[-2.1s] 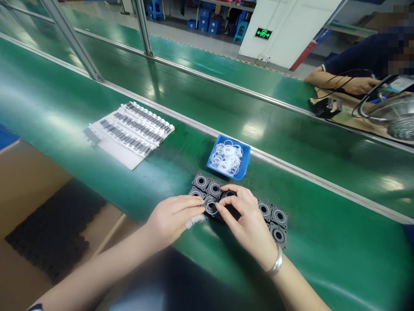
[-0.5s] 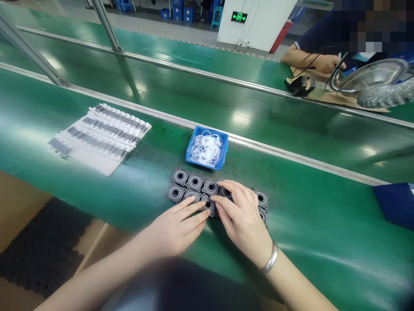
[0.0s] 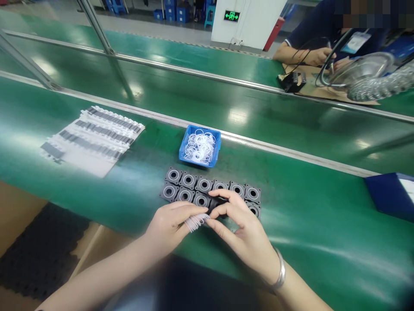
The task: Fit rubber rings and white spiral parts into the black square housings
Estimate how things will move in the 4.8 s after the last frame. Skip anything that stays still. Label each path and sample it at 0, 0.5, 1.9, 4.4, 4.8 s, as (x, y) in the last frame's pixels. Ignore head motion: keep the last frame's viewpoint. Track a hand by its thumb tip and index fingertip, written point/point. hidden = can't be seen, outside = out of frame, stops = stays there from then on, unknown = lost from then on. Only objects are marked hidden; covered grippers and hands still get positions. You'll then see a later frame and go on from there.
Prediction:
bunch of white rubber rings: (196, 223) (213, 233) (226, 232) (245, 229) (250, 242)
left hand: (198, 216)/(207, 213) (208, 229)/(219, 224) (225, 224)/(235, 222) (246, 231)/(239, 221) (249, 234)/(258, 234)
right hand: (213, 222)/(213, 221) (227, 203)/(227, 205) (249, 211)/(249, 214) (271, 227)/(266, 213) (267, 212)/(265, 214)

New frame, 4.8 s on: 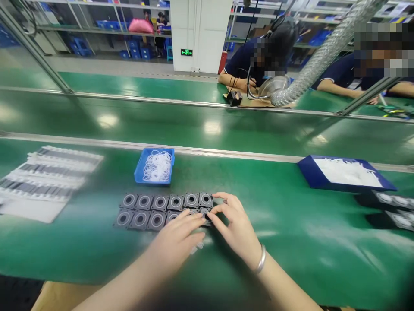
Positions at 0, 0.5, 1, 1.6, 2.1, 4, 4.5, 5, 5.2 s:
bunch of white rubber rings: (197, 247) hidden hidden (150, 195) hidden hidden hidden hidden hidden
bunch of white spiral rotors: outside outside outside outside outside outside (75, 231) (156, 219) (160, 221)
left hand: (195, 239)/(205, 236) (202, 243)/(208, 239) (191, 266)/(199, 258) (150, 195)/(156, 194) (146, 175)/(149, 165) outside (96, 226)/(83, 194) (145, 202)/(160, 196) (150, 204)/(164, 199)
right hand: (213, 213)/(212, 215) (217, 206)/(215, 197) (201, 227)/(203, 195) (187, 232)/(186, 196) (195, 229)/(196, 193) unknown

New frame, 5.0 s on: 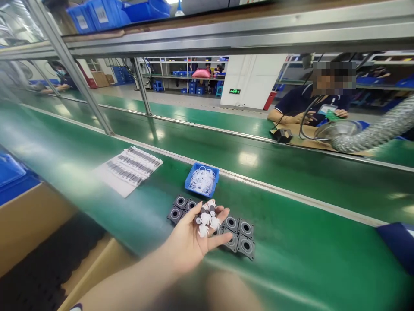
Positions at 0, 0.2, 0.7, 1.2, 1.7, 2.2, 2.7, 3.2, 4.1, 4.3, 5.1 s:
bunch of white spiral rotors: (208, 219) (211, 223) (217, 250) (214, 253) (214, 244) (209, 238) (215, 244) (207, 232) (206, 232) (198, 224) (202, 228)
white spiral rotor: hidden hidden hidden (256, 229) (246, 227) stops
white spiral rotor: hidden hidden hidden hidden hidden (259, 252) (248, 246) stops
white spiral rotor: hidden hidden hidden hidden hidden hidden hidden (242, 220) (232, 222) stops
white spiral rotor: hidden hidden hidden hidden hidden hidden hidden hidden (227, 252) (243, 242) (232, 240)
left hand: (201, 203)/(212, 203) (204, 207)/(214, 207) (230, 254)/(226, 235) (228, 260)/(226, 245) (223, 247)/(223, 232) (224, 247)/(223, 233) (228, 258)/(226, 237) (220, 242)/(219, 232) (217, 242)/(217, 230) (209, 232)/(210, 220) (209, 238)/(206, 235)

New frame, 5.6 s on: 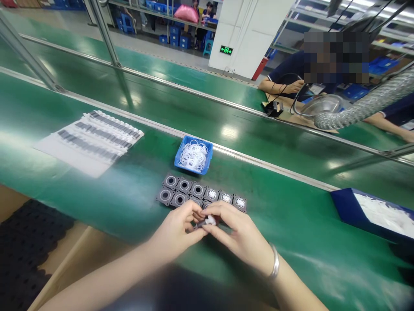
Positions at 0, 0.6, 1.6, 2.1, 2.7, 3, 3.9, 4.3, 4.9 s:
white spiral rotor: (208, 222) (210, 209) stops
small bunch of white spiral rotors: hidden hidden hidden hidden hidden hidden hidden (104, 152) (91, 147)
left hand: (208, 228)/(205, 219) (199, 188)/(202, 191) (194, 211)/(201, 198) (120, 157)/(117, 151) (115, 157)/(112, 155) (112, 154)/(109, 154) (122, 154)/(114, 152) (115, 148)/(112, 150) (105, 149)/(96, 145)
right hand: (211, 224)/(207, 210) (211, 216)/(205, 205) (205, 208)/(204, 201) (176, 254)/(172, 257) (169, 253)/(167, 260) (169, 252)/(166, 256) (170, 257)/(173, 260) (175, 251)/(174, 259) (175, 250)/(173, 257)

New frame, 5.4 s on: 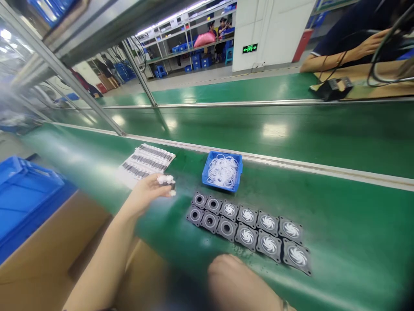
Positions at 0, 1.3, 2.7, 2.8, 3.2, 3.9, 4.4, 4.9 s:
small bunch of white spiral rotors: (166, 183) (198, 217) hidden hidden hidden hidden hidden hidden
white spiral rotor: hidden (216, 230) (205, 225) stops
white spiral rotor: hidden hidden (218, 214) (221, 211) (207, 221) stops
white spiral rotor: hidden hidden (199, 224) (189, 215) (194, 195) (198, 200) stops
left hand: (173, 188)/(170, 181) (201, 223)/(201, 218) (199, 228)/(195, 224) (190, 215)/(187, 215) (193, 198)/(200, 189) (155, 175)/(155, 169) (148, 175)/(149, 176) (152, 177)/(149, 177)
right hand: (214, 289)/(210, 290) (223, 237)/(217, 216) (214, 216)/(211, 210) (216, 212)/(213, 205) (206, 229)/(196, 213) (223, 243)/(211, 230) (237, 253)/(223, 241) (244, 258)/(230, 246)

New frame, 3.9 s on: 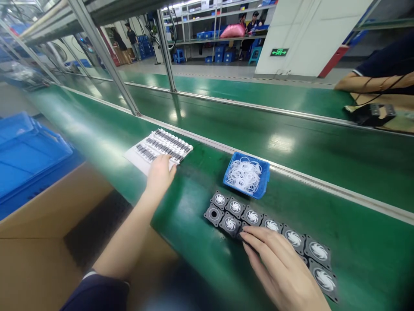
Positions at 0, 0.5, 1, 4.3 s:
left hand: (175, 165)/(174, 158) (164, 163)/(164, 164) (167, 166)/(164, 165) unknown
right hand: (251, 252)/(241, 237) (265, 265)/(254, 251) (275, 273)/(262, 258) outside

